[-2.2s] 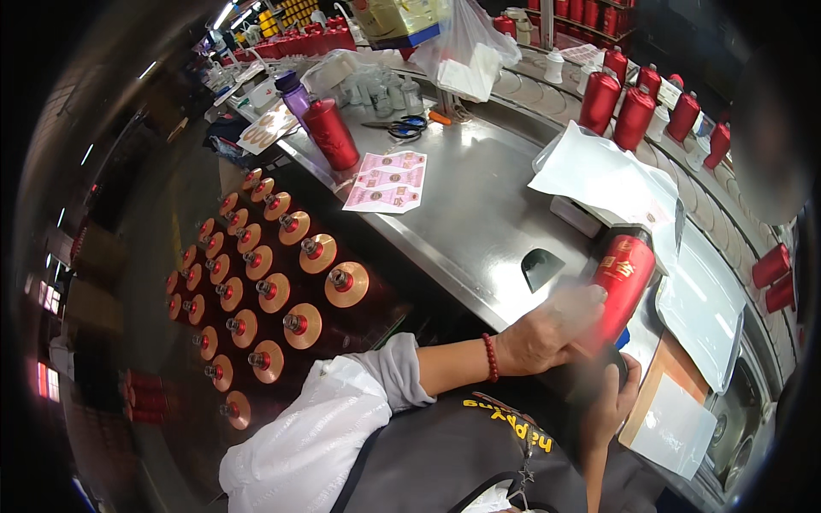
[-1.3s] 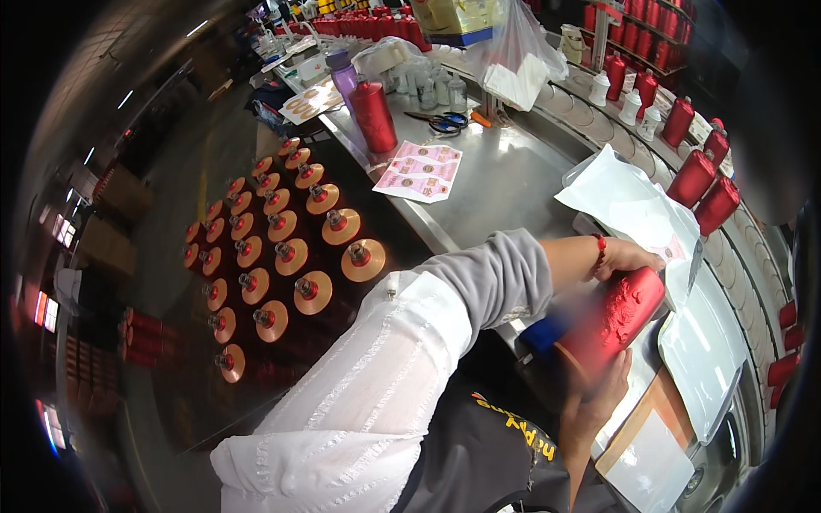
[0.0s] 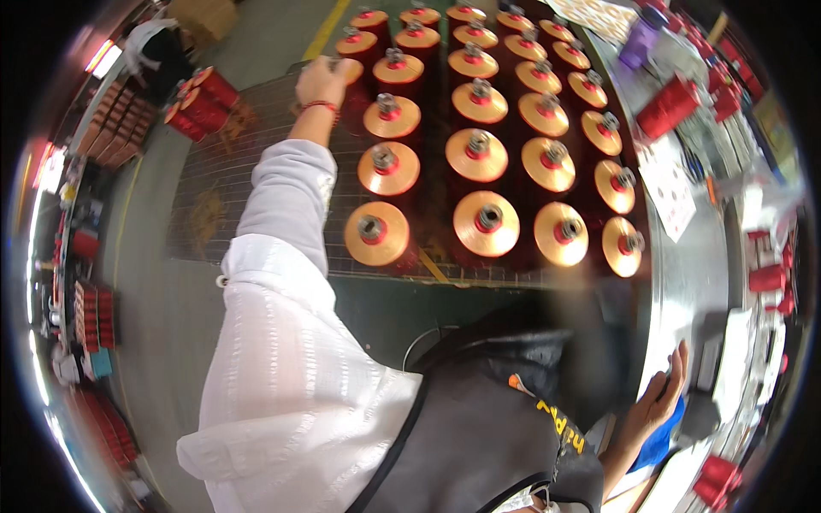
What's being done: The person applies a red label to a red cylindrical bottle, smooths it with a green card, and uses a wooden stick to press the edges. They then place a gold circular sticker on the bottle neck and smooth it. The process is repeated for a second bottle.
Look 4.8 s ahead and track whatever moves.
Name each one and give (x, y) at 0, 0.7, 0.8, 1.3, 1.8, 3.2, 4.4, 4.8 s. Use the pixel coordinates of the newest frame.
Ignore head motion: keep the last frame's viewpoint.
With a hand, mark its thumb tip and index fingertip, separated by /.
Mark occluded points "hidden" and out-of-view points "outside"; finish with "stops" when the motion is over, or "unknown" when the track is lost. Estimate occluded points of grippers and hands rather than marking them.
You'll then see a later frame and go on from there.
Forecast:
red bottle with gold collar: (344, 77) (349, 85) (350, 87) (355, 96) (355, 96) hidden hidden hidden
plain red bottle: (667, 108) (667, 108) (667, 108) (667, 108) (667, 108) (738, 171) (763, 218) (763, 218)
small white wiping cloth: hidden hidden hidden hidden hidden hidden (743, 392) (663, 445)
left hand: (349, 60)/(330, 64) outside unknown
right hand: (665, 375)/(675, 353) (692, 356)/(688, 345) (691, 366)/(688, 358) (682, 386)/(683, 381) (684, 390)/(684, 383) (675, 446)/(686, 437) (632, 476)/(650, 473) (622, 484)/(638, 486)

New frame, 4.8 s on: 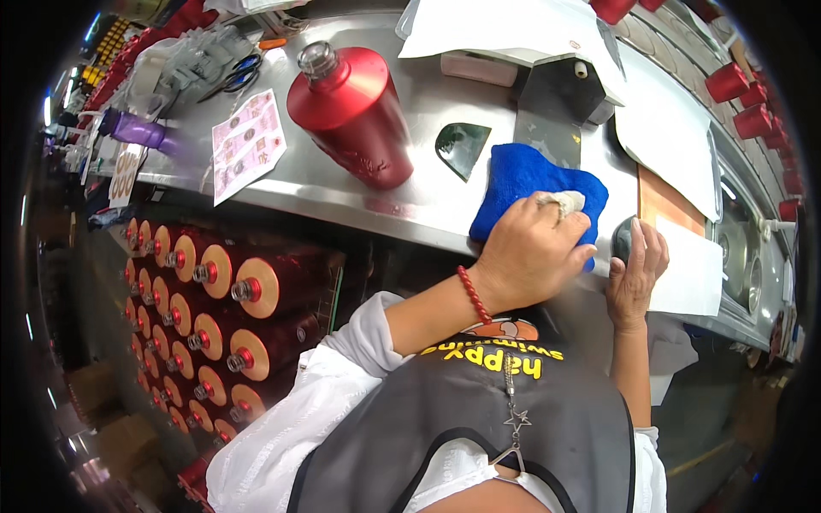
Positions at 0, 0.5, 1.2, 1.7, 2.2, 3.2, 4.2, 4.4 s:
dark green scraper card: (623, 240) hidden hidden hidden hidden (502, 60) stops
small white wiping cloth: (562, 201) (548, 179) hidden hidden hidden (501, 237) (551, 297) (581, 242)
left hand: (588, 246)/(580, 221) (550, 199)/(547, 184) (556, 133)/(551, 124) (496, 156)/(508, 133) (455, 258)/(448, 247) (488, 268)/(498, 255) (536, 336)/(535, 331) (570, 295)/(566, 292)
right hand: (612, 253)/(633, 219) (593, 226)/(622, 203) (563, 223)/(557, 214) (556, 226)/(550, 221) (568, 240)/(567, 233) (637, 454)/(646, 450) unknown

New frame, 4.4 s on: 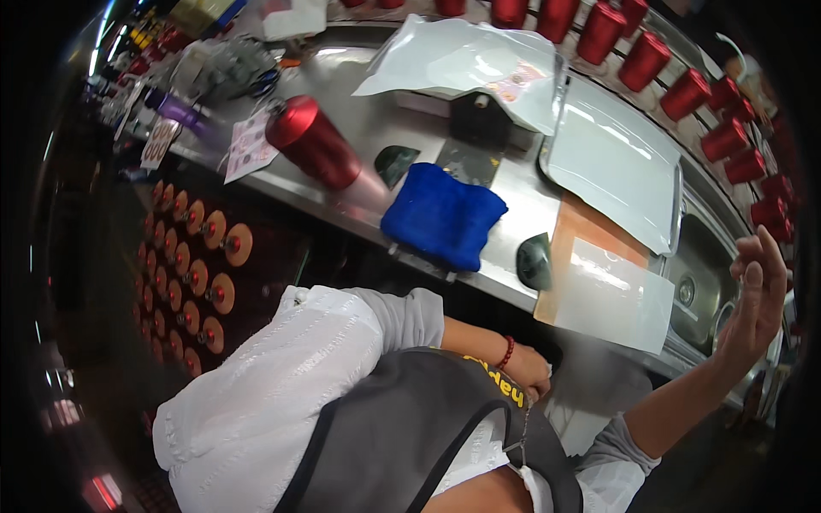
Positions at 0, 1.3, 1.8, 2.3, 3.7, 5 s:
black scissors: (260, 85) (260, 85) (260, 85) (260, 85) (256, 87) outside
sheet of gold ring stickers: (159, 142) (159, 142) (159, 142) (159, 142) (105, 136) (82, 166)
left hand: (529, 401)/(530, 396) (243, 104)/(244, 102) (205, 93)/(222, 84) (100, 151)/(99, 154) (74, 181)/(75, 183) unknown
right hand: (751, 269)/(759, 231) (478, 201)/(481, 187) (617, 201)/(617, 189) outside (265, 81)/(262, 81) (238, 18)/(240, 13)

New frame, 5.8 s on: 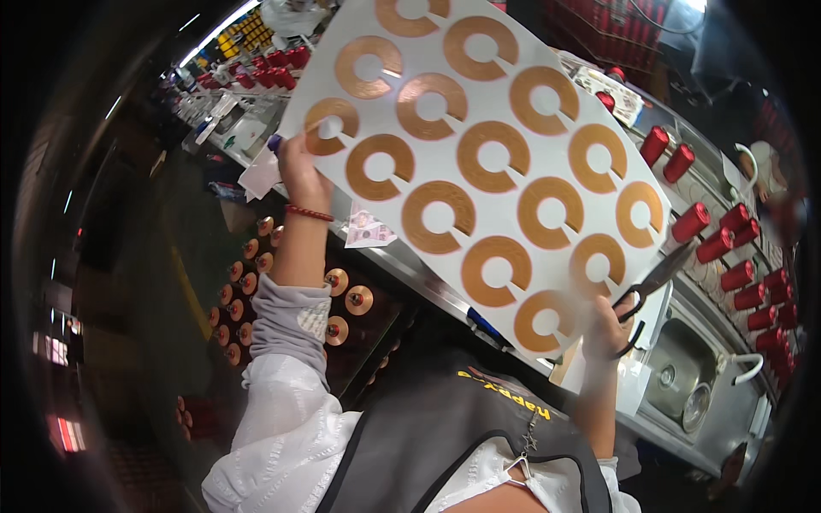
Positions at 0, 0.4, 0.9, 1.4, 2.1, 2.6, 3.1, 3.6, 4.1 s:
black scissors: (645, 290) (670, 222) (567, 124) (466, 256) (381, 261) (366, 252) (364, 242) (357, 234) (354, 231)
sheet of gold ring stickers: (488, 160) (481, 149) (374, 179) (304, 192) (337, 196) (336, 198) (336, 193) (343, 191) (333, 195)
left hand: (300, 134)/(307, 129) (256, 167)/(287, 149) (228, 188)/(243, 183) (236, 233)/(254, 222) (282, 236)/(295, 228) (280, 241)/(292, 233) (279, 244)/(291, 235) (284, 241)/(296, 235) (289, 239)/(300, 235)
right hand: (601, 302)/(608, 274) (649, 230)/(653, 203) (565, 128)/(551, 130) (481, 267)/(469, 274) (384, 267)/(395, 293) (376, 253)/(390, 291) (376, 243)/(393, 281) (366, 236)/(386, 273) (362, 235)/(377, 264)

